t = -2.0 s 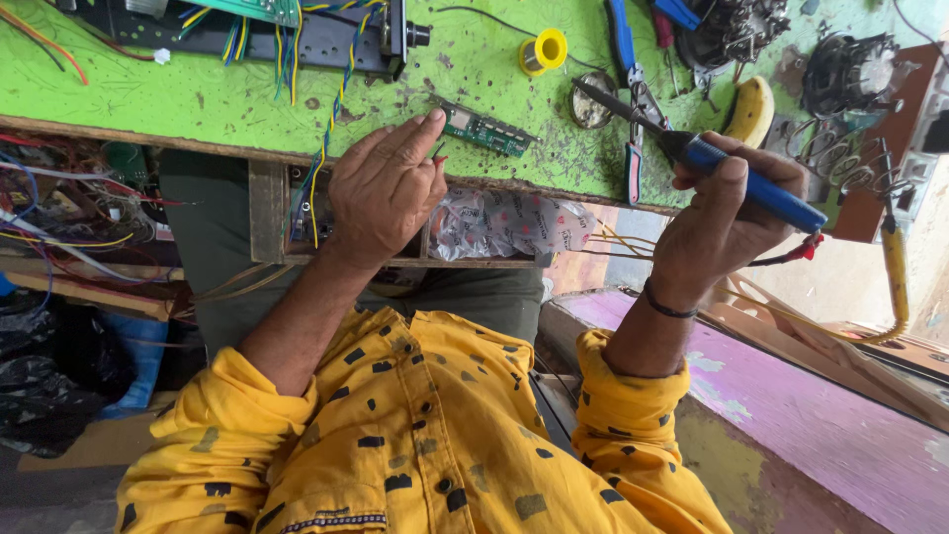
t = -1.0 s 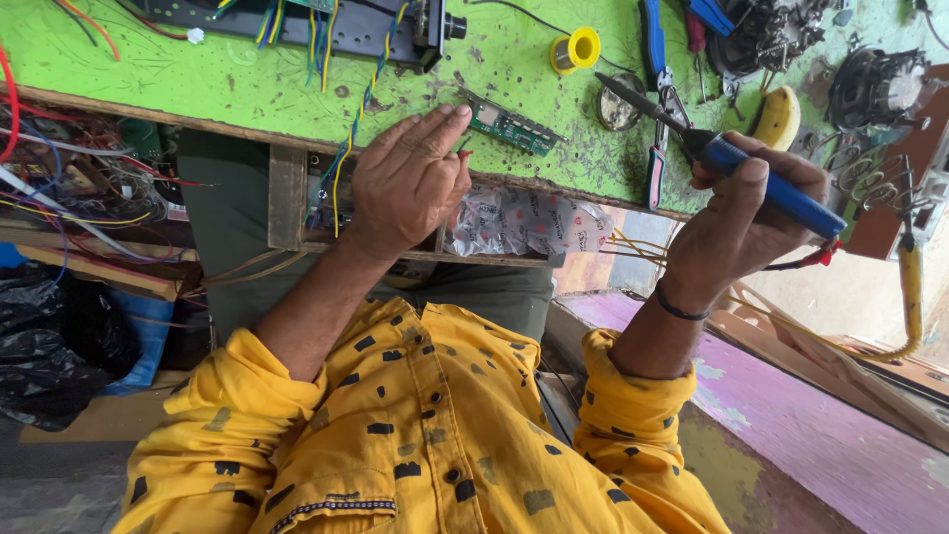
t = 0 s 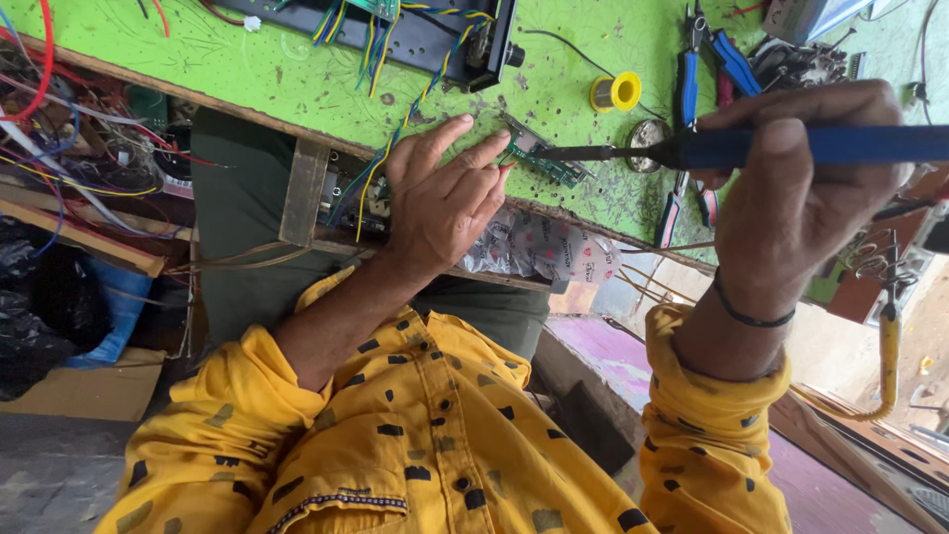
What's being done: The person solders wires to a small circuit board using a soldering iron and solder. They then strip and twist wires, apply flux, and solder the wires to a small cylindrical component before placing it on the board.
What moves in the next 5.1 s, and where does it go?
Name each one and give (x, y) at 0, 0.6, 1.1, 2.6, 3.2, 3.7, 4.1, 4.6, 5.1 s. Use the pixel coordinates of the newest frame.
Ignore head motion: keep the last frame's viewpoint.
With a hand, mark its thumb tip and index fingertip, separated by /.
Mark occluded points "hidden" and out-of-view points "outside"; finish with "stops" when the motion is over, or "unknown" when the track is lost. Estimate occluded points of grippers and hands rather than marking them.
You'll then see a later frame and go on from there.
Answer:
blue-handled soldering iron: (719, 148) (687, 135) (686, 137) (663, 246) (653, 232) (653, 232) (669, 236) (676, 211) (683, 186)
right hand: (794, 127)/(787, 117) (749, 116)/(745, 112) (752, 125)/(747, 119) (741, 271)/(726, 249) (720, 260)/(713, 234) (718, 261)/(710, 232) (742, 265)/(728, 238) (751, 226)/(729, 207) (765, 185)/(742, 182)

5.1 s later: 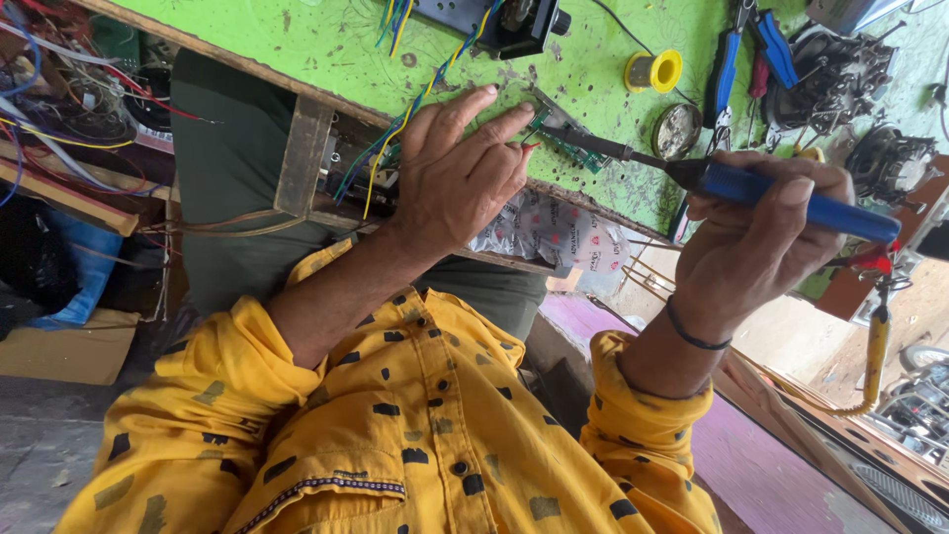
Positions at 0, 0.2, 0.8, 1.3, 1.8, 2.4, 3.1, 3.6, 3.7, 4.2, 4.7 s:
blue-handled soldering iron: (715, 179) (719, 176) (744, 211) (698, 274) (654, 231) (671, 239) (654, 227) (655, 227) (654, 228) (678, 249) (678, 248)
right hand: (806, 187)/(777, 180) (813, 183)/(783, 173) (839, 233)/(814, 217) (779, 323)/(747, 287) (729, 272)/(701, 244) (744, 283)/(716, 249) (729, 270)/(702, 236) (729, 271)/(704, 238) (728, 272)/(703, 239) (755, 296)/(727, 261) (753, 296)/(721, 261)

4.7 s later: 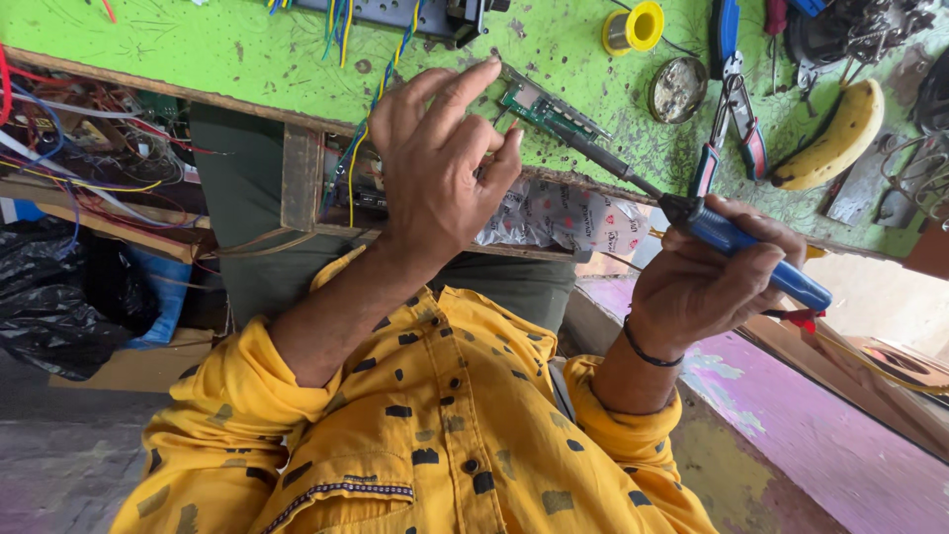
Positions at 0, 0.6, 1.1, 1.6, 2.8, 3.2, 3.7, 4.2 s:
blue-handled soldering iron: (692, 218) (671, 206) (668, 203) (668, 201) (670, 201) (666, 198) (664, 196) (671, 203)
right hand: (782, 263)/(745, 228) (759, 244)/(725, 214) (754, 237)/(720, 211) (754, 237)/(719, 210) (757, 237)/(723, 207) (753, 234)/(721, 208) (751, 229)/(718, 206) (762, 243)/(728, 213)

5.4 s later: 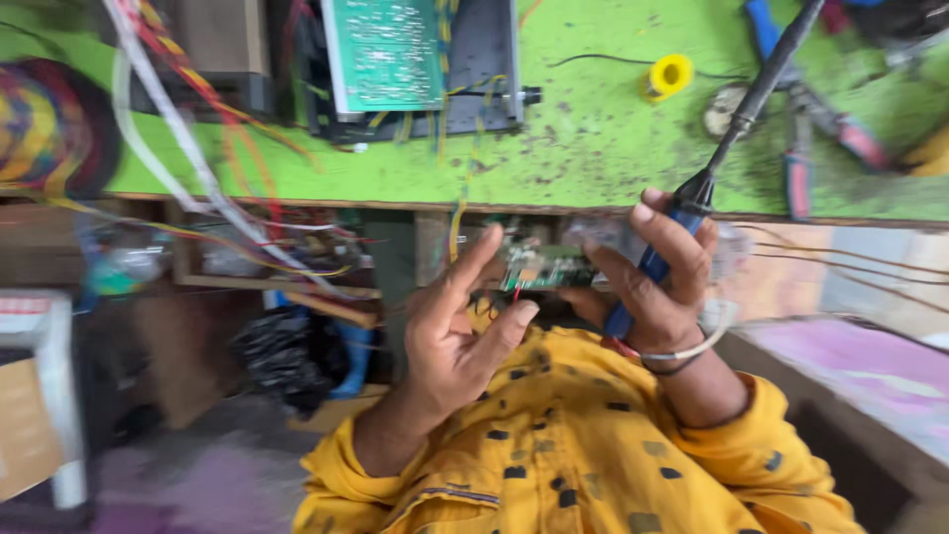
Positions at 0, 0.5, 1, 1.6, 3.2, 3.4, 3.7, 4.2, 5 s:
blue-handled soldering iron: (700, 184) (566, 235) (573, 236) (570, 241) hidden hidden outside stops
small green circuit board: (550, 267) (465, 331) (466, 333) (468, 331) (258, 49) (358, 124) (558, 192) (511, 225) (439, 258)
thin red wire: (516, 295) hidden hidden hidden (340, 146) (407, 202) (548, 246) (528, 271) (496, 311)
left hand: (528, 308)/(493, 229) (442, 351)/(409, 285) (445, 353)/(412, 289) (445, 349)/(413, 283) (240, 113)/(199, 89) (347, 196)/(313, 115) (514, 228)/(514, 168) (495, 275)/(490, 201) (465, 304)/(447, 238)
right hand: (563, 291)/(596, 250) (484, 353)/(502, 315) (489, 356)/(507, 319) (489, 360)/(507, 321) unknown

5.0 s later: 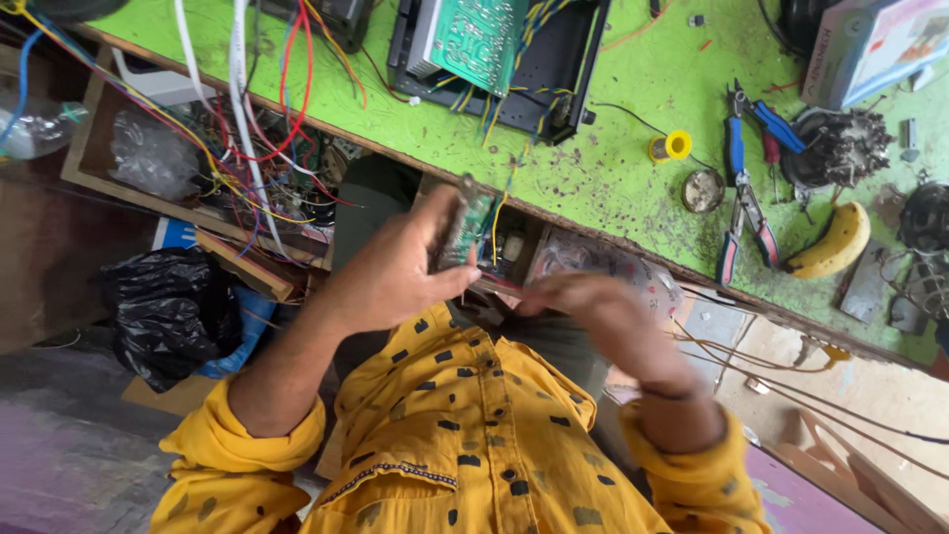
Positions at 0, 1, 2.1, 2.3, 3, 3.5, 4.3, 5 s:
small green circuit board: (466, 225) (487, 228) (485, 238) (480, 232) (479, 244) (466, 233) (463, 254) (473, 246)
thin red wire: (507, 286) (509, 292) (525, 290) (534, 307) (568, 365) (553, 376) (531, 392) (518, 280)
left hand: (475, 274)/(476, 210) (498, 285)/(500, 218) (509, 292)/(506, 230) (510, 287)/(503, 228) (503, 284)/(498, 232) (495, 264)/(474, 238) (490, 281)/(483, 238) (510, 279)/(493, 246)
right hand: (587, 291)/(573, 302) (511, 306)/(530, 282) (529, 293)/(531, 282) (523, 300)/(532, 282) (526, 271)/(519, 308) (504, 284)/(502, 268) (512, 275)/(506, 294) (523, 286)/(524, 278)

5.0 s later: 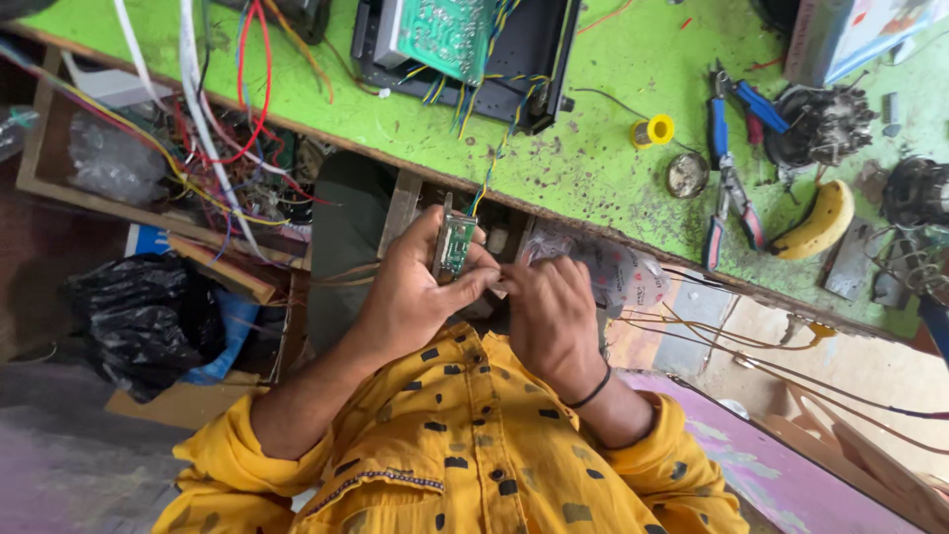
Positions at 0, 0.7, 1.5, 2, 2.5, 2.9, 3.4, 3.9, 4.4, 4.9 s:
small green circuit board: (454, 243) (443, 259) (455, 275) (444, 250) (433, 253) (439, 272) (447, 276) (442, 274) (446, 274) (446, 282)
thin red wire: (501, 276) hidden hidden hidden (500, 299) hidden hidden hidden hidden hidden
left hand: (493, 276)/(475, 243) (488, 280)/(476, 254) (478, 279)/(473, 254) (485, 272)/(469, 256) (481, 277)/(473, 262) (481, 285)/(482, 254) (489, 294)/(491, 269) (492, 289)/(488, 277) (483, 279)/(477, 271) (485, 294)/(481, 279)
right hand: (507, 282)/(508, 273) (510, 282)/(504, 297) (505, 287)/(496, 289) (487, 297)/(504, 269) (497, 284)/(500, 275) (503, 280)/(493, 295) (510, 283)/(484, 300) (513, 282)/(505, 310) (496, 291)/(500, 291) (494, 284)/(494, 298)

